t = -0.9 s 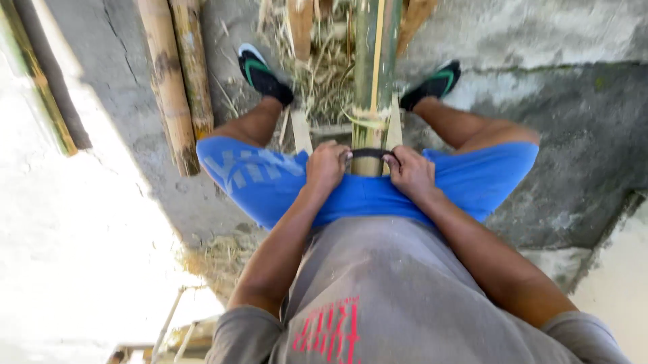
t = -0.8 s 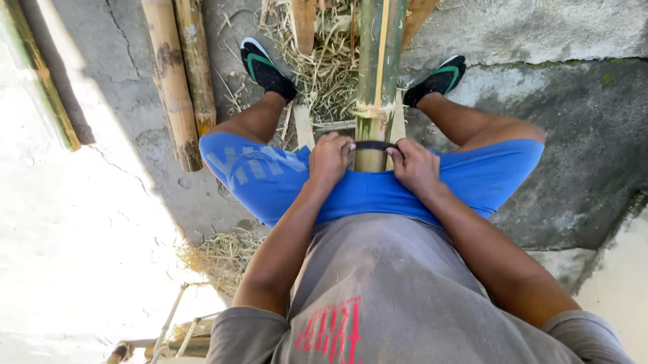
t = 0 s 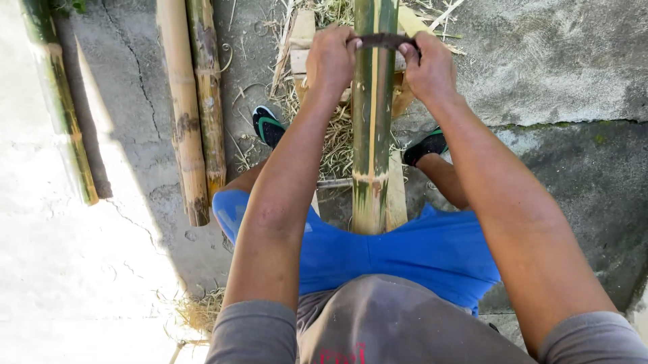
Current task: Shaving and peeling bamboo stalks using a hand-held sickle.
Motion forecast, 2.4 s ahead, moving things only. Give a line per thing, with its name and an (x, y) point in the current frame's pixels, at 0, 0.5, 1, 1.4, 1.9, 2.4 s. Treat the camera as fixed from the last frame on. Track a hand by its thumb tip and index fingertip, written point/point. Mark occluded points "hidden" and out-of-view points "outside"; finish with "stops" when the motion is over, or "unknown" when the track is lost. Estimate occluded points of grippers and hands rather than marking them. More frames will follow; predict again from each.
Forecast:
curved dark sickle blade: (383, 40) outside outside outside (385, 17) outside
left hand: (356, 39)/(354, 44) outside unknown
right hand: (404, 42)/(414, 51) outside outside outside/(404, 19) (406, 25)/(406, 44) (406, 8)/(408, 25)

